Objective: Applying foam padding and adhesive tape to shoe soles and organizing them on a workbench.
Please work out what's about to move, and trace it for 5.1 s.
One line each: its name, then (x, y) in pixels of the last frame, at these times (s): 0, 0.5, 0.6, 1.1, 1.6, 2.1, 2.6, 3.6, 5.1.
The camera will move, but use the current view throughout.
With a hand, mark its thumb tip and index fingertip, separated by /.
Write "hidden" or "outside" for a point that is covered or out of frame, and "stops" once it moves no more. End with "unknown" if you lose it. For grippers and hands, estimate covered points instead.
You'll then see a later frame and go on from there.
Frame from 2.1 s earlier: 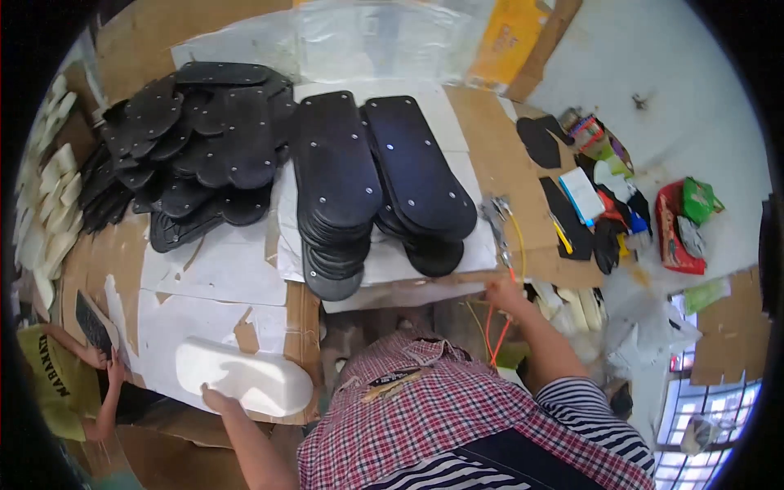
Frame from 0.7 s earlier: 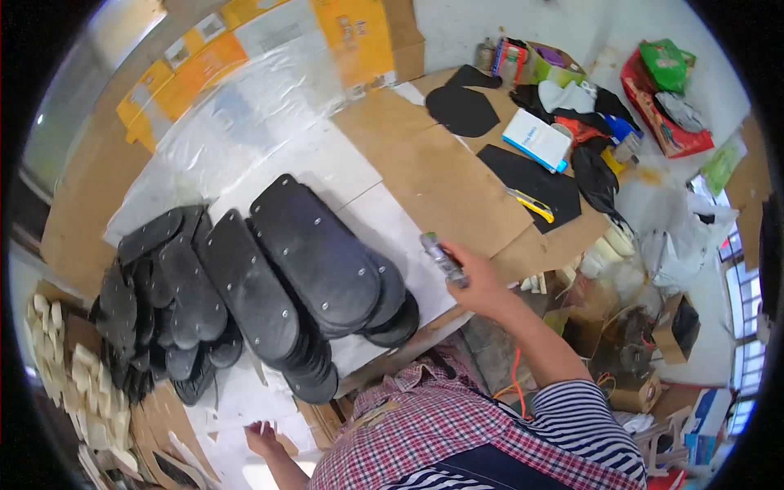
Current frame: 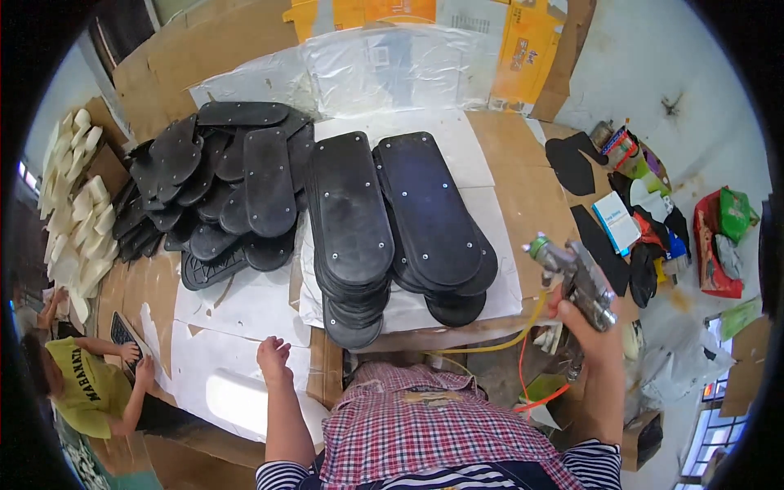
metal spray gun with hoses: (576, 279) (605, 344) (601, 368) (624, 380) (588, 312) (544, 390) (572, 386) (523, 264) (495, 312)
left hand: (270, 337)/(274, 338) (272, 322)/(274, 322) (275, 320)/(276, 319) (380, 307)/(382, 307) (326, 330)/(328, 330) (285, 324)/(288, 321) (342, 308)/(346, 303) (310, 263)/(313, 263) (329, 237)/(331, 244)
right hand: (558, 306)/(568, 258) (591, 369)/(599, 321) (591, 392)/(597, 345) (607, 405)/(621, 353) (575, 335)/(584, 274) (551, 411)/(558, 340) (576, 413)/(582, 351) (517, 288)/(510, 246) (501, 347)/(496, 300)

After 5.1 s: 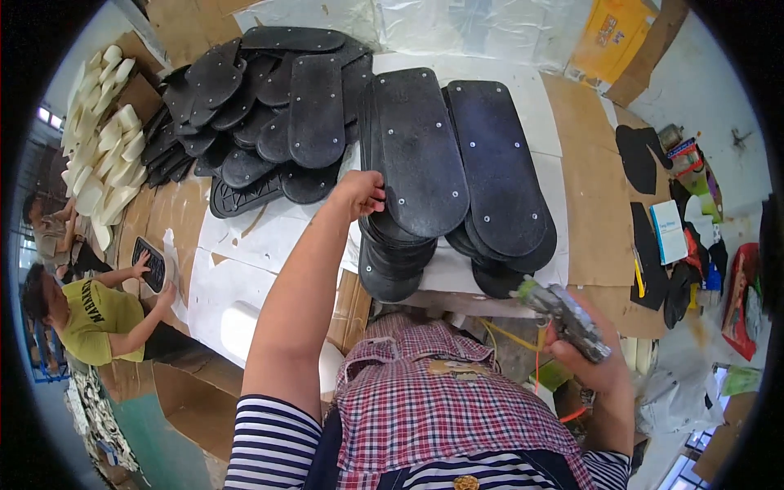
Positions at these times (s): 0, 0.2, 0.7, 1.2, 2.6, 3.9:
metal spray gun with hoses: (565, 318) (585, 306) (556, 294) (540, 292) (545, 254) (588, 368)
black sole plate with studs: (419, 153) (423, 157) (435, 154) (418, 144) (222, 268) (222, 268)
black sole plate with studs: hidden (373, 169) (373, 169) (373, 169) (373, 169) (386, 186)
left hand: (381, 179)/(382, 187) (390, 182)/(392, 191) (417, 228)/(424, 234) (412, 214)/(425, 211) (326, 251)/(335, 251) (355, 194)/(361, 197)
right hand: (551, 350)/(558, 296) (568, 337)/(576, 285) (545, 322)/(551, 278) (531, 319)/(540, 276) (528, 286)/(533, 232) (575, 402)/(587, 343)

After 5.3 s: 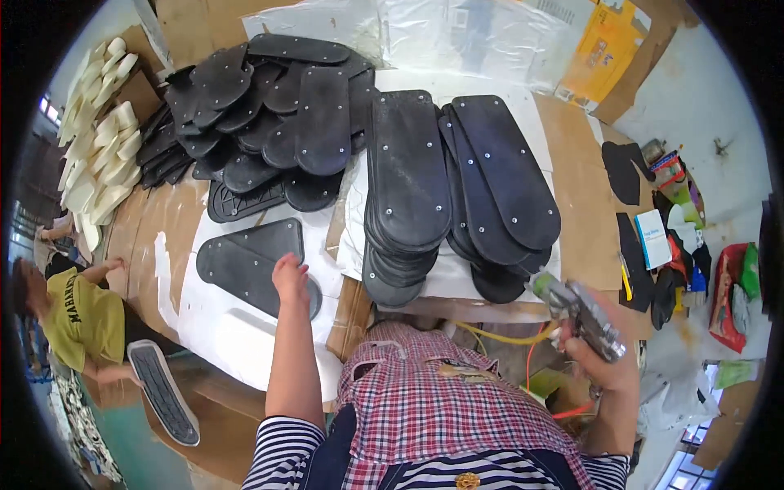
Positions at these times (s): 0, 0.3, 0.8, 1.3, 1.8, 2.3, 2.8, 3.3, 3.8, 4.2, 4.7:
metal spray gun with hoses: (581, 315) (589, 331) (610, 317) (554, 302) (543, 302) (540, 303) (534, 302) (527, 297) (528, 289) (561, 242) (574, 258)
black sole plate with studs: (410, 169) (410, 169) (410, 169) (415, 168) (418, 166) (424, 167) (422, 166) (418, 171) (256, 245) (255, 279) (260, 274)
left hand: (295, 260)/(293, 255) (343, 237)/(342, 231) (377, 212)/(379, 210) (383, 213)/(383, 214) (392, 218)/(386, 208) (389, 215)/(383, 204) (383, 210)/(385, 200) (390, 190)/(397, 191) (248, 281)/(250, 275) (274, 303)/(284, 299) (261, 296)/(265, 291)
right hand: (574, 338)/(579, 284) (573, 365)/(577, 317) (590, 343)/(603, 294) (542, 327)/(550, 287) (530, 327)/(539, 286) (527, 326)/(536, 285) (524, 325)/(533, 285) (519, 321)/(525, 280) (520, 310)/(526, 271) (546, 271)/(554, 228) (553, 284)/(562, 240)

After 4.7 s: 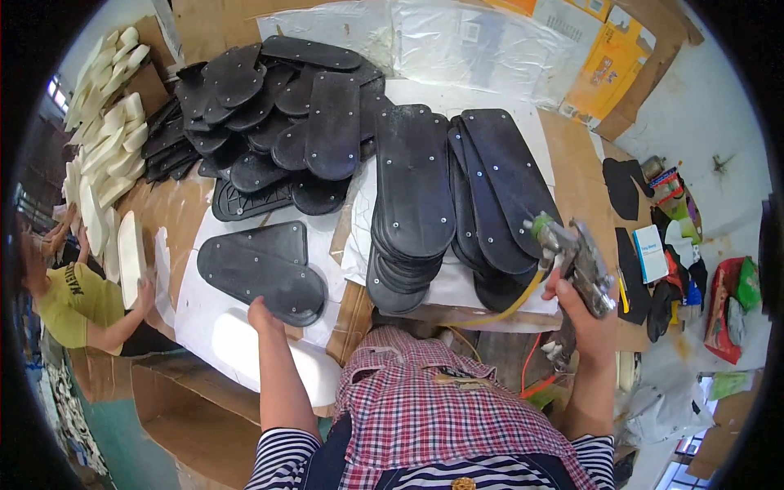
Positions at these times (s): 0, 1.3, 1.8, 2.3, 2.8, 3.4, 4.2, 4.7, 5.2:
metal spray gun with hoses: (576, 262) (612, 302) (578, 307) (542, 292) (456, 269) (469, 268) (496, 263) (519, 273) (543, 287)
black sole plate with studs: (415, 183) (413, 180) (415, 178) (407, 179) (411, 176) (417, 176) (424, 172) stops
left hand: (260, 298)/(263, 293) (373, 225)/(372, 222) (384, 255)/(392, 259) (359, 226)/(364, 229) (381, 220)/(377, 220) (379, 201)/(382, 208) (388, 215)/(392, 218) (430, 244)/(436, 246) (433, 241)/(442, 243)
right hand: (556, 286)/(565, 245) (594, 331)/(603, 286) (568, 332)/(578, 289) (530, 313)/(536, 276) (450, 283)/(456, 254) (463, 284)/(470, 252) (488, 280)/(495, 253) (510, 293)/(515, 263) (535, 304)/(540, 277)

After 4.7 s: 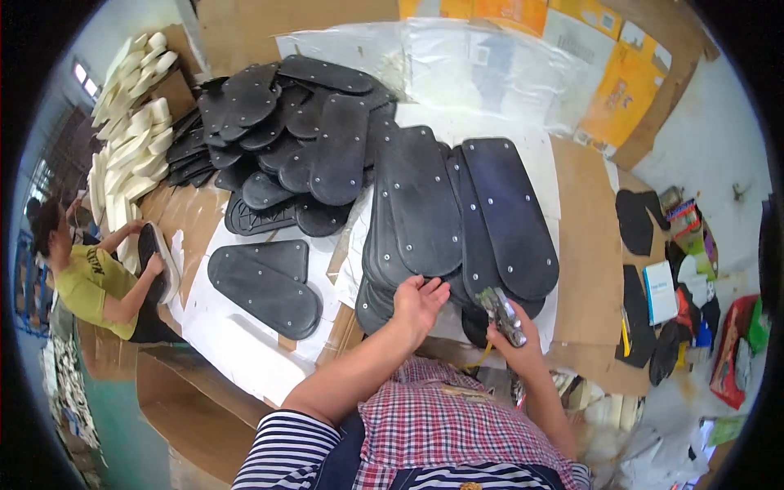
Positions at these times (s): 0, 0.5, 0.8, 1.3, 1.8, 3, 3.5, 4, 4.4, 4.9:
metal spray gun with hoses: (502, 315) (528, 330) (531, 331) (509, 314) (489, 308) (537, 346) (562, 358) (567, 378) (565, 382) (578, 361)
black sole plate with studs: (421, 201) (421, 202) (416, 204) (335, 224) (211, 270) (213, 280) stops
black sole plate with studs: hidden hidden hidden (399, 221) (399, 221) (384, 250) (410, 256) (368, 199) (328, 194) (275, 242)
left hand: (418, 277)/(425, 279) (423, 274)/(434, 276) (405, 277)/(419, 280) (291, 263)/(303, 247) (221, 316)/(225, 302) (350, 243)/(353, 242) (379, 243)/(379, 244) (339, 200)/(344, 192) (308, 204)/(310, 195) (249, 256)/(257, 243)
right hand: (490, 334)/(500, 304) (516, 348)/(527, 320) (520, 350)/(531, 318) (500, 338)/(506, 303) (484, 331)/(488, 296) (515, 377)/(535, 319) (543, 383)/(561, 335) (550, 404)/(565, 355) (543, 414)/(554, 367) (558, 387)/(576, 335)

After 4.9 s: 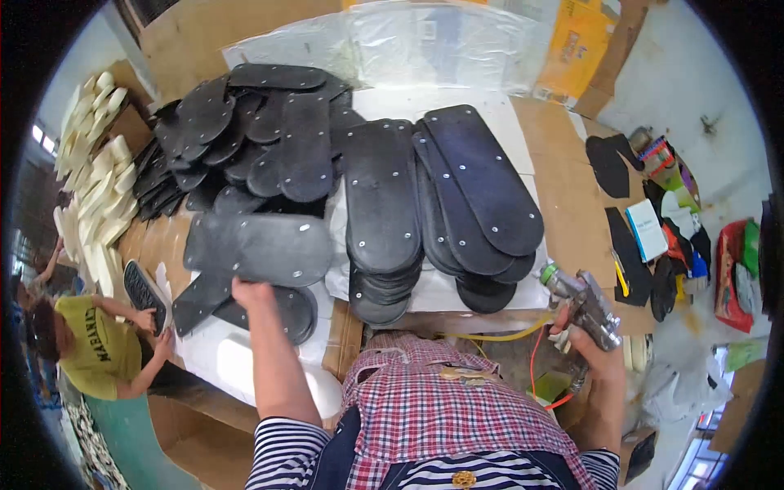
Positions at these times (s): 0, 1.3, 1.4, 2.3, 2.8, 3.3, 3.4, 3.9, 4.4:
metal spray gun with hoses: (584, 305) (631, 289) (615, 268) (524, 232) (522, 260) (585, 245) (588, 256) (585, 331) (604, 362)
black sole plate with studs: (258, 249) (245, 285) stops
bluish-black sole plate with studs: (484, 179) (484, 179) (484, 179) (472, 177) (384, 204) (236, 286) (239, 284) stops
left hand: (235, 270)/(241, 254) (506, 256)/(511, 258) (502, 254)/(506, 255) (446, 201)/(444, 208) (340, 246)/(353, 241) (254, 294)/(262, 288) (255, 293)/(261, 291) (274, 250)/(272, 245) (387, 228)/(387, 224)
right hand: (571, 334)/(577, 281) (616, 299)/(616, 291) (602, 273)/(604, 267) (514, 243)/(524, 220) (515, 277)/(518, 245) (566, 260)/(574, 231) (573, 267)/(576, 246) (574, 353)/(583, 307) (593, 387)/(603, 337)

